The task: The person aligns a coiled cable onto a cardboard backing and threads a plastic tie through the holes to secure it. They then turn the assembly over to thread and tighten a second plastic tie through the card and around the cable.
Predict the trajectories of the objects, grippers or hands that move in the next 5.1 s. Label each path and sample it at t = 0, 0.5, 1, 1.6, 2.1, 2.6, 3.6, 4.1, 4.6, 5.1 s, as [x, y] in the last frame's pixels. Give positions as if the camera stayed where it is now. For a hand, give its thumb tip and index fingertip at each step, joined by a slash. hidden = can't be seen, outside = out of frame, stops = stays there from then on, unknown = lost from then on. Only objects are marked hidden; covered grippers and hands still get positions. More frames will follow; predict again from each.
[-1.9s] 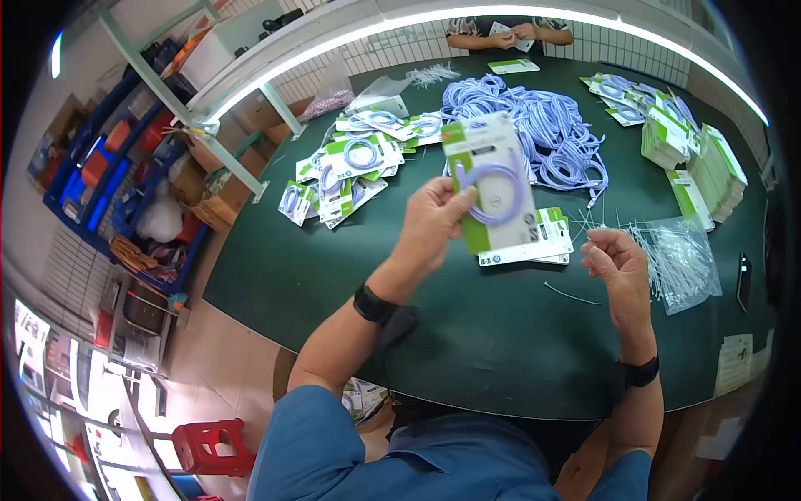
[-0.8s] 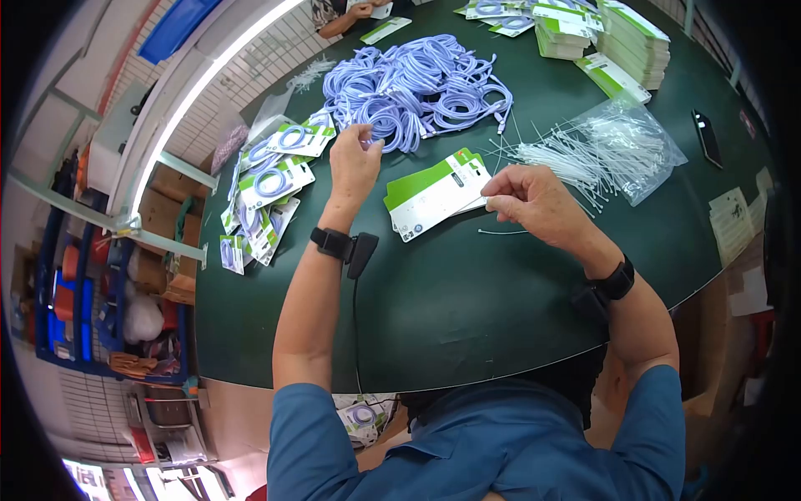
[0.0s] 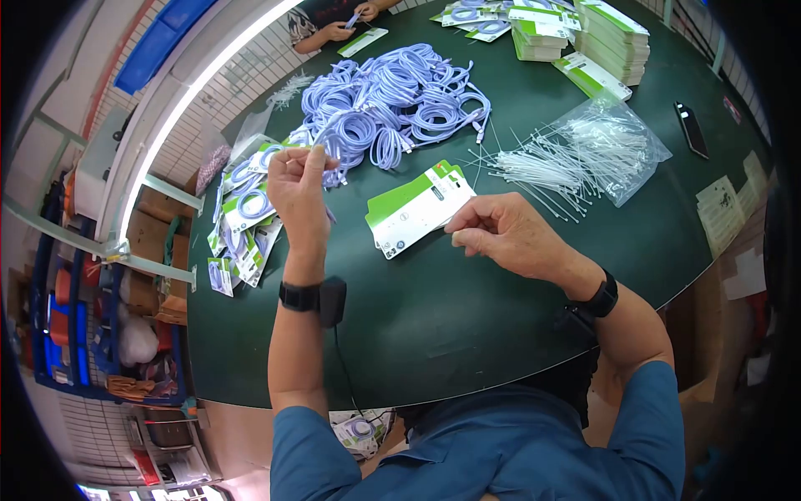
coiled purple cable: [319, 169] [437, 232] [431, 218] [453, 190] [433, 230] [431, 228] [438, 256] [443, 217] [441, 224] [416, 235]
left hand: [321, 149]/[311, 154] [421, 250]/[398, 246] [445, 259]/[454, 252] [418, 222]/[443, 208] [379, 215]/[408, 194] [381, 207]/[412, 193] [434, 245]/[431, 216] [470, 263]/[460, 210] [468, 262]/[468, 236] [440, 276]/[444, 263]
right hand: [458, 237]/[450, 235] [440, 259]/[432, 265] [452, 236]/[430, 230] [493, 180]/[455, 177] [459, 204]/[434, 211] [461, 198]/[442, 214] [444, 255]/[461, 253] [458, 207]/[459, 235] [464, 208]/[449, 191] [460, 266]/[443, 240]

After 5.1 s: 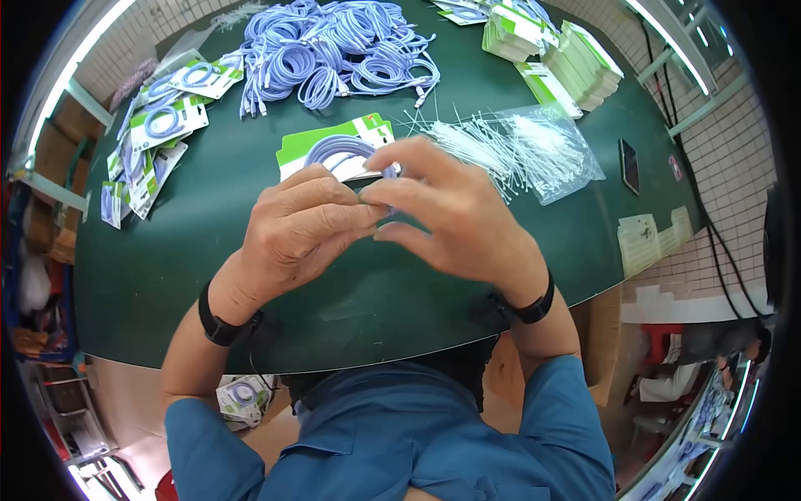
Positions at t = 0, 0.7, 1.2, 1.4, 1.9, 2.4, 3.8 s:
coiled purple cable: [345, 169] [354, 205] [393, 137] [437, 107] [443, 115] [437, 118] [334, 215]
green and white backing card: [334, 145] [334, 145] [334, 145] [334, 145] [357, 150] [372, 184] [326, 236]
small stack of backing cards: [333, 144] [333, 144] [333, 144] [333, 144] [353, 156] [340, 151] [340, 151]
left hand: [361, 224]/[373, 207] [343, 261]/[366, 251] [351, 202]/[366, 178] [350, 181]/[345, 120] [333, 182]/[336, 122] [320, 198]/[335, 179] [326, 260]/[344, 241]
right hand: [387, 216]/[377, 180] [384, 251]/[380, 230] [406, 188]/[409, 169] [434, 152]/[441, 135] [443, 148]/[445, 137] [435, 164]/[437, 144] [362, 257]/[357, 241]

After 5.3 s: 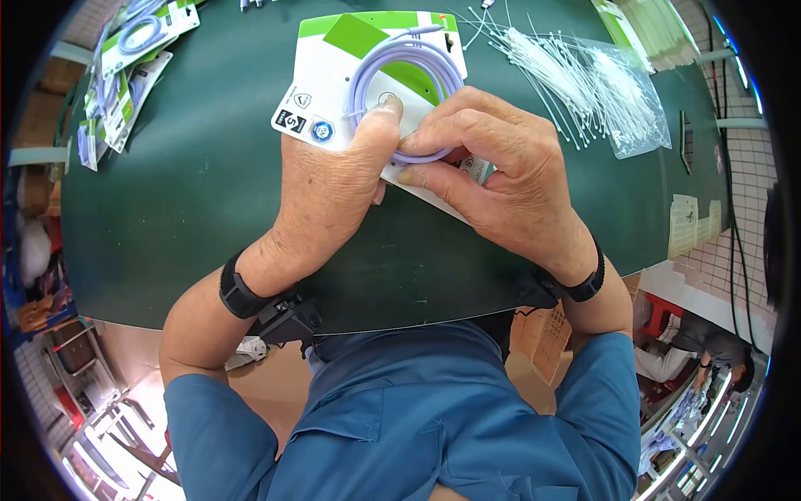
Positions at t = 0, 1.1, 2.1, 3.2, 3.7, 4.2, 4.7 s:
coiled purple cable: [404, 101] [255, 25] [562, 329] [573, 348] [579, 343] [426, 96] outside
green and white backing card: [382, 110] [295, 41] [478, 287] [477, 326] [481, 315] [421, 74] [482, 1]
white plastic zip tie: hidden [429, 155] [511, 128] [494, 240] [488, 224] [397, 186] [467, 101]
left hand: [393, 106]/[388, 93] [253, 39]/[245, 32] [426, 292]/[485, 267] [439, 294]/[497, 281] [451, 285]/[502, 268] [420, 110]/[414, 73] outside
right hand: [412, 172]/[412, 145] [450, 151]/[455, 137] [512, 125]/[518, 117] [476, 247]/[488, 234] [474, 256]/[484, 241] [602, 75]/[623, 67] [491, 112]/[493, 90]

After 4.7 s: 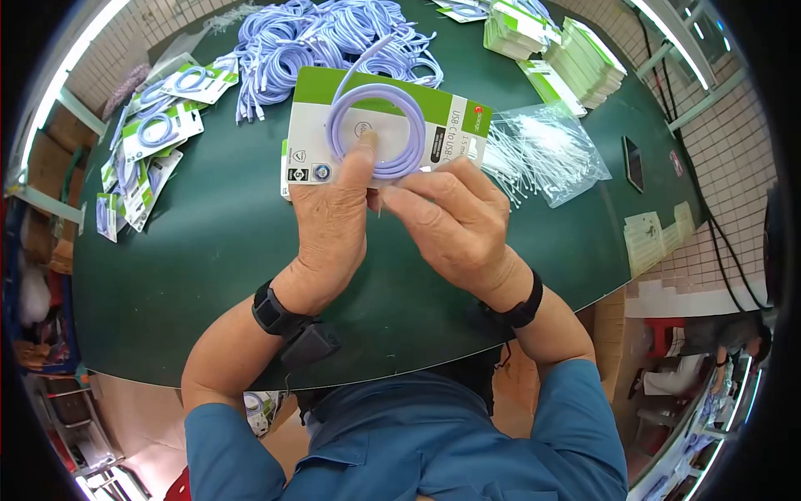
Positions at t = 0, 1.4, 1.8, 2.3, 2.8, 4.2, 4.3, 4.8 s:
coiled purple cable: [376, 132] [384, 145] [394, 141] [399, 134] [391, 127] [413, 144] stops
green and white backing card: [386, 133] [376, 142] [386, 144] [396, 133] [391, 128] [414, 139] stops
white plastic zip tie: [379, 205] [401, 218] [404, 207] [396, 239] [410, 237] [416, 211] stops
left hand: [368, 136]/[359, 124] [376, 155]/[367, 137] [381, 159]/[373, 136] [386, 146]/[372, 119] [380, 141]/[374, 117] [395, 159]/[387, 123] stops
right hand: [405, 206]/[391, 196] [392, 193]/[390, 186] [398, 192]/[399, 185] [397, 218]/[398, 212] [393, 228]/[406, 221] [435, 208]/[426, 198] [436, 209]/[430, 197] [430, 203]/[428, 198]

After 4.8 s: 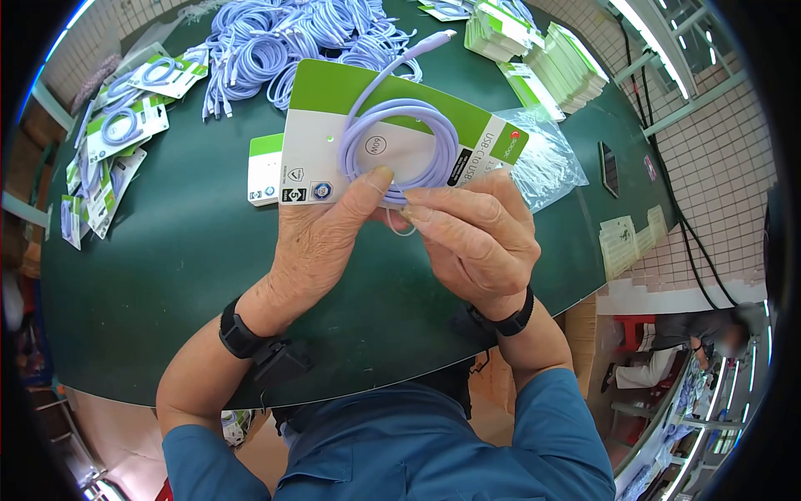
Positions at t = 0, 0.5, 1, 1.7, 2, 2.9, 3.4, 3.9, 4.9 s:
coiled purple cable: [399, 152] [400, 153] [401, 155] [404, 150] [403, 158] [407, 167] [425, 197] [428, 203] [402, 216]
green and white backing card: [398, 145] [398, 147] [398, 149] [395, 151] [398, 152] [420, 167] [433, 192] [436, 198] [413, 210]
white plastic zip tie: [400, 233] [403, 230] [404, 229] [398, 221] [389, 221] [397, 219] [409, 239] [411, 239] hidden
right hand: [416, 216]/[418, 213] [414, 203]/[426, 201] [415, 202]/[429, 202] [410, 198]/[410, 195] [404, 211]/[400, 206] [508, 140]/[490, 131] [494, 222]/[439, 192] [463, 219]/[436, 197] [406, 175]/[404, 175]

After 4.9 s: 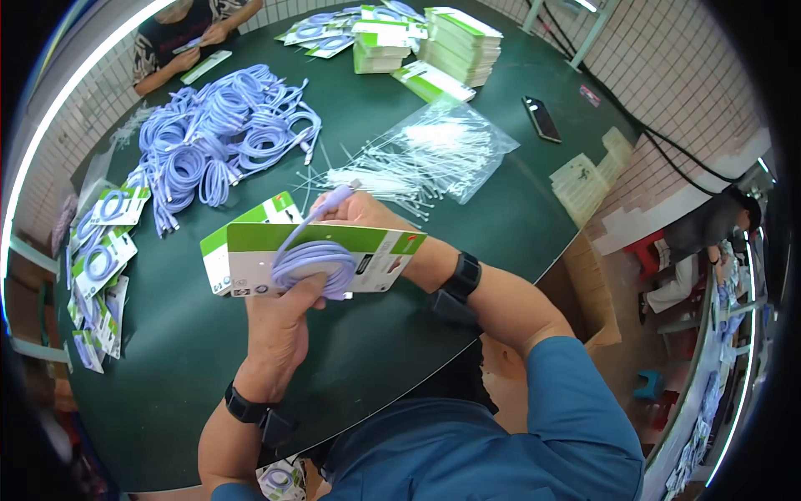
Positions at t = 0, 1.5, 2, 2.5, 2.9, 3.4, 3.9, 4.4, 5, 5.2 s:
coiled purple cable: [313, 268] [291, 292] [290, 286] [289, 287] [293, 287] [299, 292] [323, 305] [331, 309] [322, 305] [321, 303]
green and white backing card: [320, 259] [302, 274] [286, 274] [286, 278] [307, 271] [314, 277] [338, 294] [347, 299] [336, 294] [336, 293]
white plastic zip tie: hidden hidden [277, 263] [276, 264] [281, 262] [286, 265] [311, 276] [316, 281] [307, 280] [306, 279]
white plastic zip tie: hidden hidden hidden hidden hidden hidden [365, 205] [343, 231] [305, 231] [303, 233]
left hand: [320, 274]/[303, 241] [272, 295]/[267, 249] [269, 294]/[268, 273] [270, 295]/[269, 287] [269, 292]/[268, 287] [274, 298]/[273, 293] [298, 309]/[297, 305] [305, 316]/[302, 310] [299, 312]/[296, 304] [299, 310]/[297, 302]
right hand: [306, 232]/[310, 231] [305, 267]/[299, 249] [307, 274]/[304, 264] [310, 269]/[305, 260] [380, 202]/[387, 196] [374, 210]/[383, 206] [362, 200]/[364, 192] [324, 211]/[320, 211] [299, 243]/[299, 242] [296, 243]/[302, 247]

